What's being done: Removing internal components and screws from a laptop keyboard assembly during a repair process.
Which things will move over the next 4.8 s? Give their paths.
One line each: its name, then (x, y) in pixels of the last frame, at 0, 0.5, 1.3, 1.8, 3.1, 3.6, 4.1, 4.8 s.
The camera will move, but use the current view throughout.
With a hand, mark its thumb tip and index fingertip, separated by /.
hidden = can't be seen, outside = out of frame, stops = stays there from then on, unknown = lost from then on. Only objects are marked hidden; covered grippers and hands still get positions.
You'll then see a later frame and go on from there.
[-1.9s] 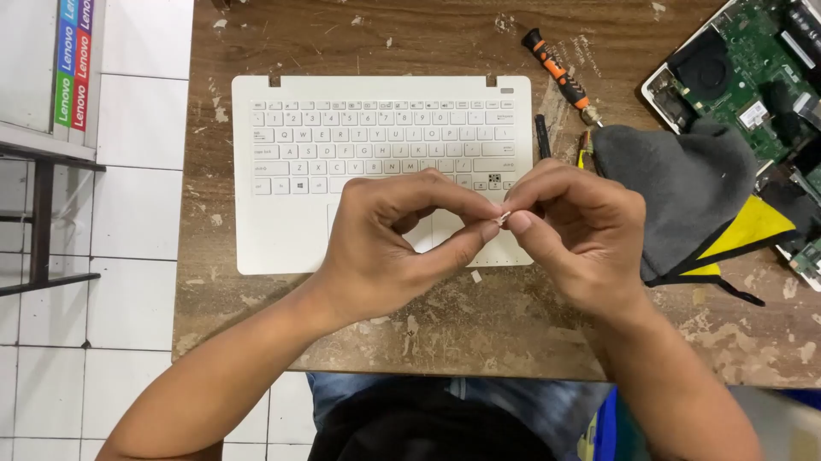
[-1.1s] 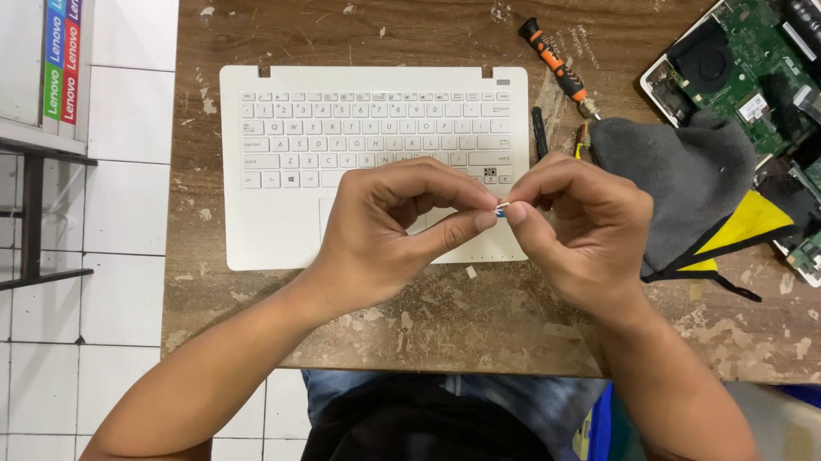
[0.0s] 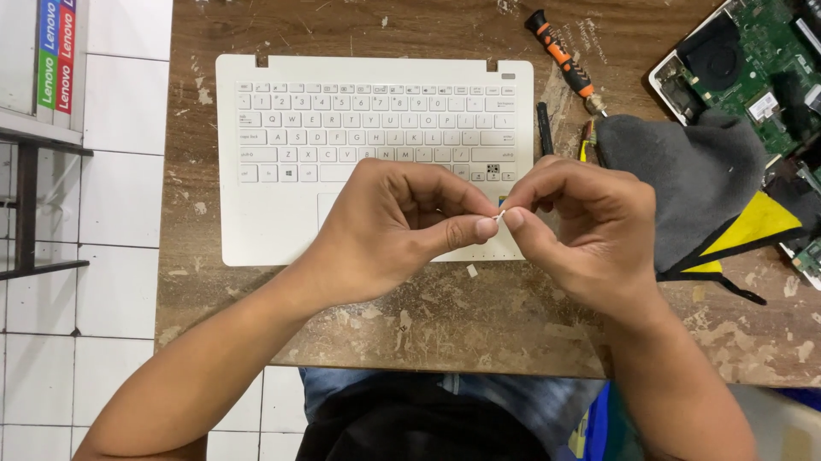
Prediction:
small white plastic key hinge clip: (499, 216) (492, 217) (481, 209) (483, 205) (468, 185) (480, 191) (502, 197) (494, 203)
left hand: (497, 230)/(497, 220) (490, 226)/(492, 219) (483, 218)/(482, 210) (477, 216)/(480, 206) (462, 197)/(461, 195) (467, 191)/(477, 190) (494, 206)/(504, 199) (491, 206)/(500, 203)
right hand: (504, 207)/(517, 217) (497, 205)/(507, 211) (482, 207)/(490, 207) (485, 201)/(495, 198) (477, 190)/(470, 185) (490, 189)/(489, 189) (507, 192)/(502, 198) (496, 202)/(499, 190)

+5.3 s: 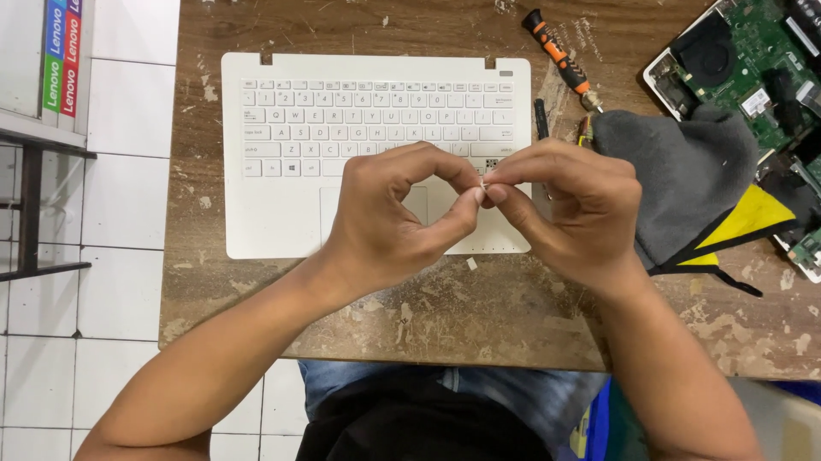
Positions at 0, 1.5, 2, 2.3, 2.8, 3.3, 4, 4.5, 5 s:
small white plastic key hinge clip: (482, 186) (506, 209) (503, 207) (503, 206) (503, 214) (501, 195) (504, 203) (507, 210) (509, 202)
left hand: (476, 188)/(484, 191) (506, 217)/(507, 202) (506, 219)/(502, 195) (506, 219)/(498, 201) (503, 223)/(500, 211) (499, 209)/(499, 200) (495, 206)/(507, 215) (504, 206)/(513, 224) (508, 218)/(513, 207)
right hand: (487, 181)/(485, 180) (509, 196)/(519, 200) (507, 192)/(511, 198) (506, 192)/(513, 200) (508, 202)/(518, 204) (507, 187)/(512, 192) (517, 180)/(512, 194) (510, 196)/(522, 202) (511, 188)/(522, 200)

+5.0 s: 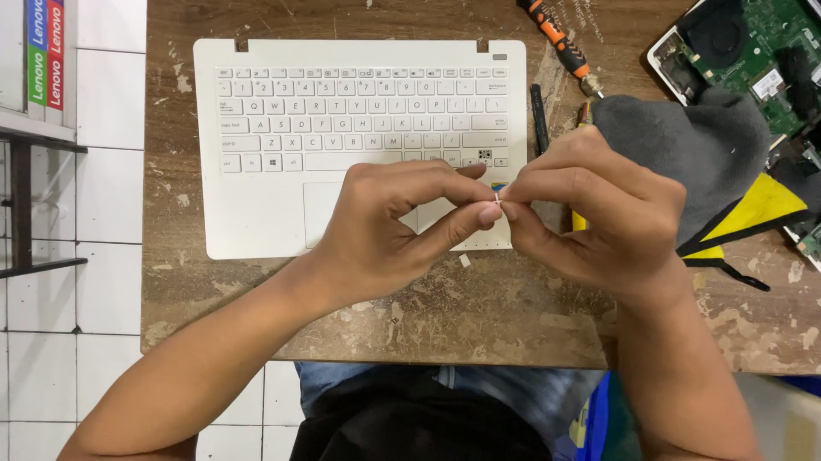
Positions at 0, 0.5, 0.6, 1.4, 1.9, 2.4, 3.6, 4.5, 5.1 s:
small white plastic key hinge clip: (498, 200) (499, 206) (499, 206) (499, 223) (498, 226) (493, 223) (491, 199) (488, 195) (483, 173)
left hand: (496, 218)/(501, 206) (501, 223)/(497, 198) (501, 223)/(497, 198) (496, 240)/(497, 215) (495, 244)/(493, 218) (487, 235)/(489, 211) (483, 206)/(486, 190) (484, 202)/(476, 186) (479, 184)/(476, 173)
right hand: (500, 184)/(512, 197) (498, 198)/(516, 202) (498, 198)/(516, 197) (502, 214)/(514, 213) (500, 225)/(512, 219) (494, 217)/(506, 214) (492, 196)/(505, 193) (489, 193)/(498, 186) (489, 177)/(486, 181)

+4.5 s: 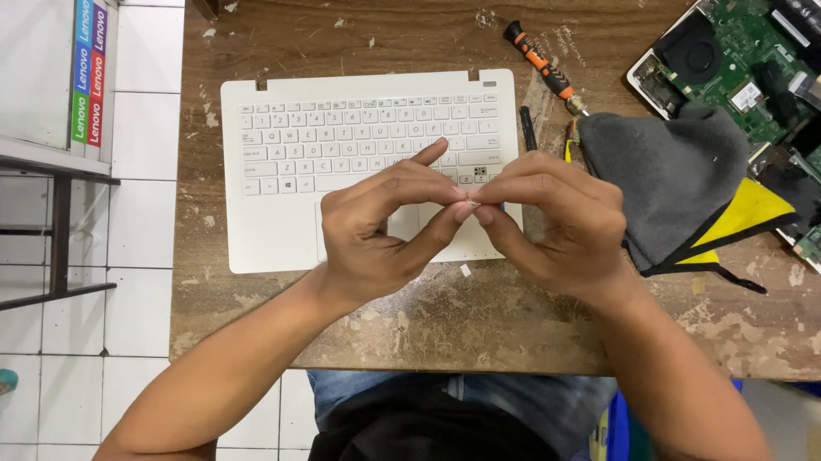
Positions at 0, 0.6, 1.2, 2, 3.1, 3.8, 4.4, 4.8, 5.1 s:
small white plastic key hinge clip: (472, 205) (470, 186) (466, 182) (470, 188) (469, 214) (476, 217) stops
left hand: (468, 211)/(460, 197) (465, 196)/(462, 186) (462, 189)/(462, 181) (462, 193)/(473, 191) (463, 215)/(459, 206) (471, 218)/(468, 209) (478, 225)/(474, 213) stops
right hand: (475, 204)/(482, 197) (475, 190)/(474, 193) (470, 180)/(467, 171) (471, 190)/(477, 179) (471, 217)/(476, 208) (481, 209)/(486, 209) (487, 202)/(492, 210) (487, 208)/(496, 209) (483, 207)/(497, 208)

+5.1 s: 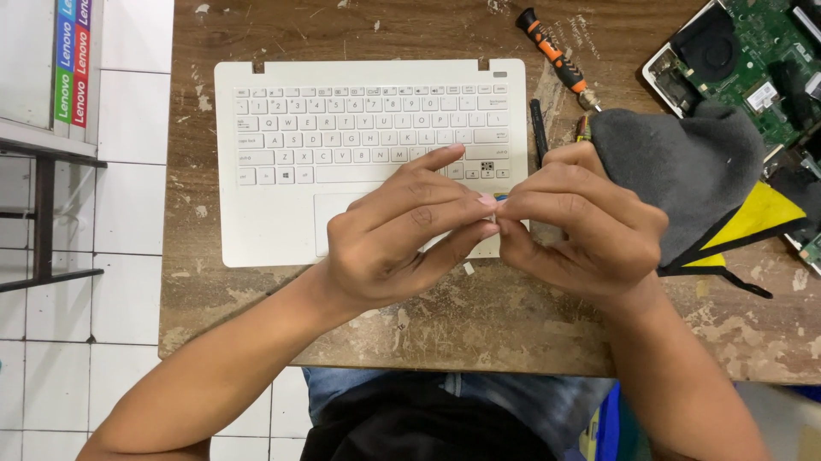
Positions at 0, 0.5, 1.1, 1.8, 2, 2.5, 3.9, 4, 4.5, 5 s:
small white plastic key hinge clip: (494, 218) (495, 224) (498, 237) (499, 239) (497, 237) (497, 227) (494, 204) (493, 201) (484, 179) (486, 183)
left hand: (496, 230)/(492, 210) (485, 233)/(491, 214) (487, 242)/(492, 224) (490, 246)/(493, 226) (488, 245)/(490, 225) (477, 235)/(492, 220) (487, 215)/(489, 198) (487, 212)/(486, 195) (471, 184)/(479, 186) (475, 190)/(482, 194)
right hand: (496, 207)/(511, 209) (497, 215)/(512, 216) (493, 246)/(510, 229) (498, 236)/(516, 230) (497, 235)/(512, 229) (503, 215)/(509, 224) (493, 196)/(502, 188) (491, 194)/(505, 189) (485, 182)/(500, 174) (486, 177)/(502, 175)

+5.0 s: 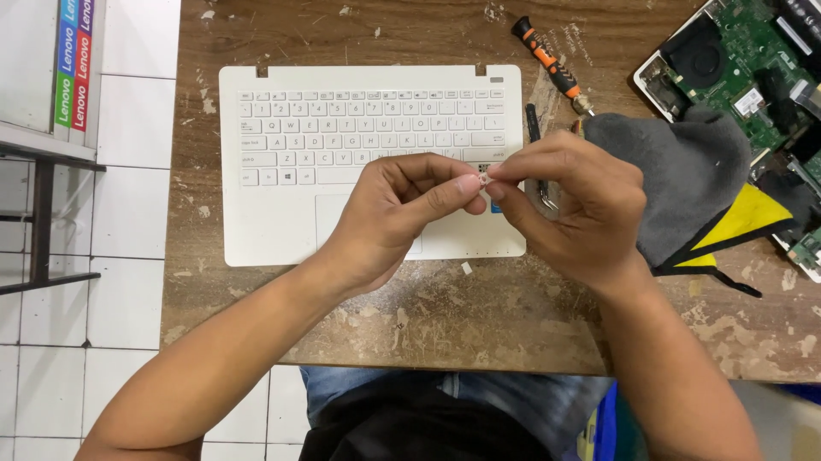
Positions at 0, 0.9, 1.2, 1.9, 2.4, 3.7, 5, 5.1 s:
small white plastic key hinge clip: (485, 181) (485, 195) (488, 202) (487, 205) (491, 203) (497, 219) stops
left hand: (474, 187)/(480, 191) (470, 197)/(480, 207) (477, 209)/(485, 219) (475, 210)/(484, 224) (483, 203)/(477, 202) (493, 232)/(497, 213) (484, 220)/(492, 202) (484, 219)/(494, 201)
right hand: (484, 175)/(500, 173) (489, 191)/(498, 186) (488, 195)/(495, 190) (491, 194)/(493, 193) (494, 196)/(495, 196) (500, 210)/(506, 206) (499, 199)/(505, 203) (500, 195)/(505, 204)

